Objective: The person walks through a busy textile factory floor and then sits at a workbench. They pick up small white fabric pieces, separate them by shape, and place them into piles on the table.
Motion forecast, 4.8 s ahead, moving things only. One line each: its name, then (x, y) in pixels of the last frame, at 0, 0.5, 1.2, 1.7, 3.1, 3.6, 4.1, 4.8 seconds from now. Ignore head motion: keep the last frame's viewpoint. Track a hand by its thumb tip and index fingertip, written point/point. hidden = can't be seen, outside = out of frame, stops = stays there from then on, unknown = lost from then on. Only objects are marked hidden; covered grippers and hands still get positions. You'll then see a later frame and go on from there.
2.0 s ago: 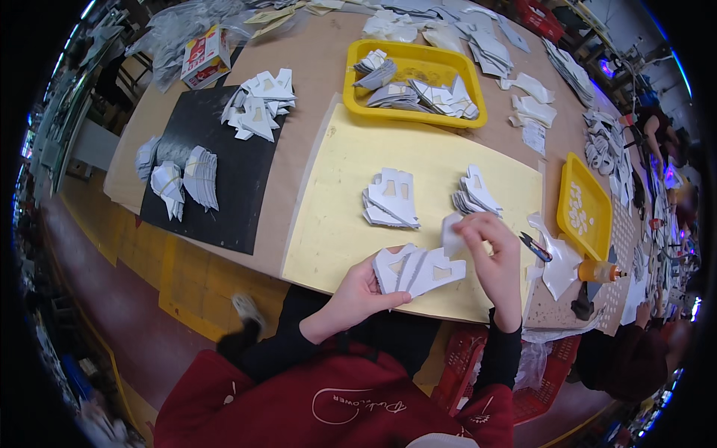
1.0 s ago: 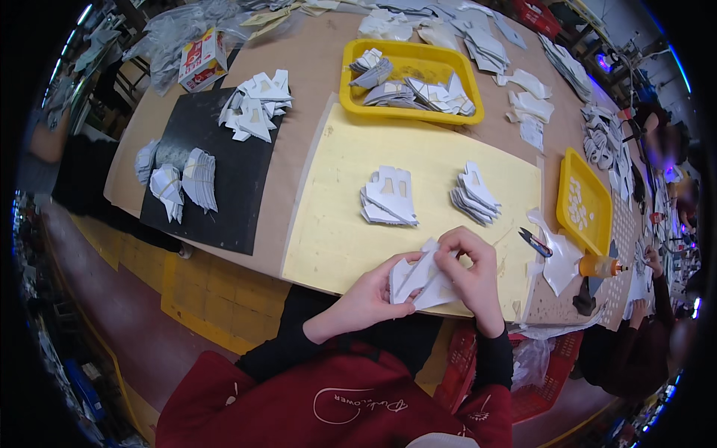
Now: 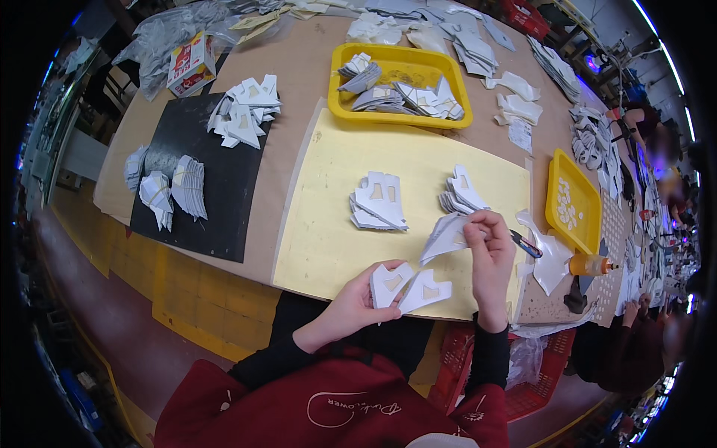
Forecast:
small stack of white fabric pieces: (406, 288) (343, 255) (323, 252) (326, 254) (429, 207) hidden hidden hidden
stack of white fabric cutouts: (379, 203) (379, 203) (379, 203) (379, 203) (379, 203) (374, 213) (360, 229) (358, 187)
left hand: (399, 315)/(400, 264) (354, 274)/(345, 237) (316, 245)/(337, 240) (318, 254)/(339, 236) (326, 250)/(352, 233) (353, 244)/(344, 182) (354, 245)/(352, 191) (366, 238)/(351, 184)
right hand: (469, 229)/(471, 218) (529, 191)/(537, 167) (422, 188)/(420, 170) (388, 195)/(390, 178) (446, 198)/(443, 193) (395, 218)/(412, 174) (382, 238)/(375, 205) (374, 195)/(372, 177)

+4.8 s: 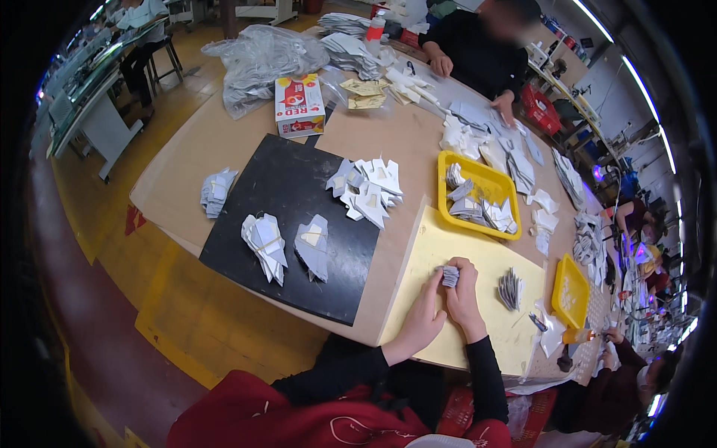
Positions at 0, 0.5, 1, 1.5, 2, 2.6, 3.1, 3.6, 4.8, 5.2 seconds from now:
stack of white fabric cutouts: (449, 276) (448, 275) (435, 269) (442, 277) stops
large bunch of white fabric pieces: (366, 189) (366, 189) (366, 189) (358, 182) (370, 197) (386, 202) (419, 197) (456, 330) stops
left hand: (439, 312)/(437, 271) (440, 304)/(439, 268) (431, 281)/(426, 259) (361, 171)/(348, 149) (376, 195)/(374, 152) (385, 207)/(396, 178) (424, 204)/(413, 176) (450, 338)/(461, 312) (455, 341)/(463, 312) (455, 341)/(458, 308)
right hand: (448, 280)/(450, 266) (445, 284)/(447, 262) (438, 281)/(440, 257) (444, 312)/(452, 287) (448, 326)/(449, 314) (442, 329)/(440, 320) (444, 329)/(451, 311) (459, 335)/(470, 310) (459, 335)/(467, 312) (467, 332)/(473, 316)

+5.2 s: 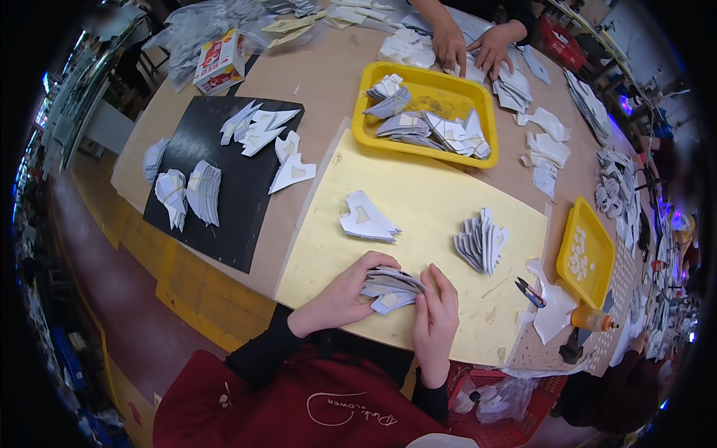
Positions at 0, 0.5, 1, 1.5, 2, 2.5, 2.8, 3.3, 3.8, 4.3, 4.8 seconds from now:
large bunch of white fabric pieces: (392, 289) (393, 290) (382, 297) (393, 287) (396, 287) (396, 287) (401, 289) (404, 289) (393, 294) (389, 300) (407, 308)
few white fabric cutouts: (290, 166) (290, 166) (290, 166) (290, 166) (290, 166) (290, 166) (290, 166) (290, 166) (290, 166) (292, 162) (344, 216)
left hand: (391, 307)/(392, 263) (388, 305)/(396, 266) (383, 304)/(394, 267) (380, 298)/(394, 264) (379, 298)/(395, 273) (384, 298)/(399, 273) (395, 300)/(400, 274) (381, 297)/(400, 270) (380, 308)/(401, 285) (293, 176)/(282, 144) (339, 216)/(335, 204)
right hand: (414, 297)/(422, 275) (417, 299)/(445, 272) (383, 310)/(396, 274) (395, 302)/(415, 266) (413, 289)/(418, 285) (415, 290)/(419, 285) (427, 289)/(429, 284) (396, 318)/(385, 313) (395, 302)/(403, 269) (397, 306)/(395, 282) (397, 309)/(410, 280)

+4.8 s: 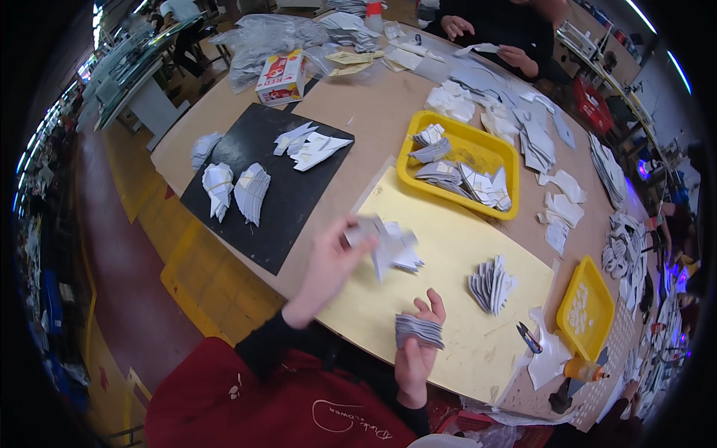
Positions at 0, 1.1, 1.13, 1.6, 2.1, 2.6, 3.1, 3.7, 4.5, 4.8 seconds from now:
large bunch of white fabric pieces: (418, 332) (413, 317) (414, 317) (412, 317) (413, 317) (389, 349) (401, 334) (407, 333) (412, 327) (409, 322)
small bunch of pointed white fabric pieces: (314, 147) (318, 145) (318, 146) (313, 144) (327, 154) (414, 311) hidden hidden hidden hidden
left hand: (373, 240)/(371, 229) (304, 149)/(295, 130) (303, 148)/(295, 132) (289, 119)/(292, 113) (316, 162)/(322, 133) (406, 313)/(418, 301) (384, 337)/(414, 311) (403, 373)/(411, 286) (398, 341)/(427, 299) (401, 323)/(423, 287)
right hand: (409, 331)/(424, 307) (421, 334)/(423, 304) (422, 334)/(424, 304) (421, 331)/(424, 305) (422, 330)/(424, 304) (404, 356)/(399, 333) (401, 342)/(423, 304) (394, 343)/(425, 314) (406, 337)/(429, 302) (401, 337)/(410, 300)

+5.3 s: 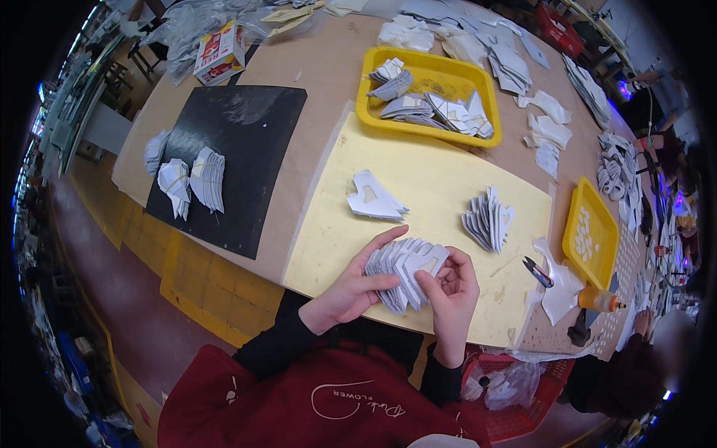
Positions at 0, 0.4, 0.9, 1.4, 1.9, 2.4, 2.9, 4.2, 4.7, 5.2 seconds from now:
large bunch of white fabric pieces: (403, 271) (397, 272) (383, 266) (327, 250) (353, 251) (380, 254) (346, 252) (361, 257) stops
left hand: (395, 275)/(402, 235) (394, 274)/(395, 238) (377, 268)/(380, 231) (324, 256)/(311, 217) (356, 257)/(340, 218) (377, 257)/(371, 217) (344, 257)/(342, 217) (355, 257)/(357, 220) (363, 267)/(354, 221) (362, 264)/(355, 220)
right hand: (420, 273)/(435, 250) (422, 270)/(432, 251) (478, 270)/(481, 255) (410, 195)/(407, 180) (391, 237)/(386, 215) (518, 205)/(526, 187) (405, 179)/(401, 173) (402, 240)/(399, 216) (404, 236)/(402, 215) (514, 212)/(519, 184)

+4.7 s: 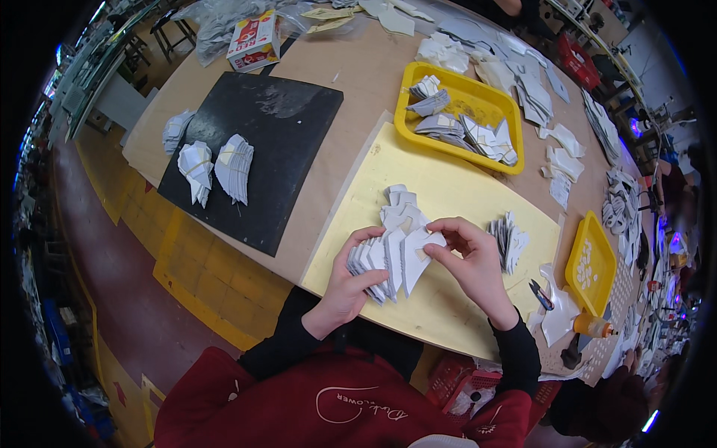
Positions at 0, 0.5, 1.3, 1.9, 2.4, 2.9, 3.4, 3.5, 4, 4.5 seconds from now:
large bunch of white fabric pieces: (381, 265) (383, 262) (377, 267) (371, 264) (358, 258) (372, 275) (373, 275) (371, 275) (344, 257) (367, 261)
left hand: (386, 275)/(380, 230) (384, 272)/(382, 228) (380, 261)/(382, 229) (377, 262)/(374, 228) (360, 254)/(358, 223) (388, 270)/(386, 238) (392, 273)/(389, 242) (390, 271)/(387, 243) (351, 254)/(342, 227) (380, 259)/(374, 227)
right hand: (429, 249)/(429, 230) (532, 238)/(539, 213) (440, 240)/(433, 232) (414, 233)/(412, 228) (429, 207)/(434, 183) (423, 249)/(427, 238) (431, 252)/(436, 244) (433, 251)/(438, 243) (446, 227)/(446, 222) (422, 252)/(424, 232)

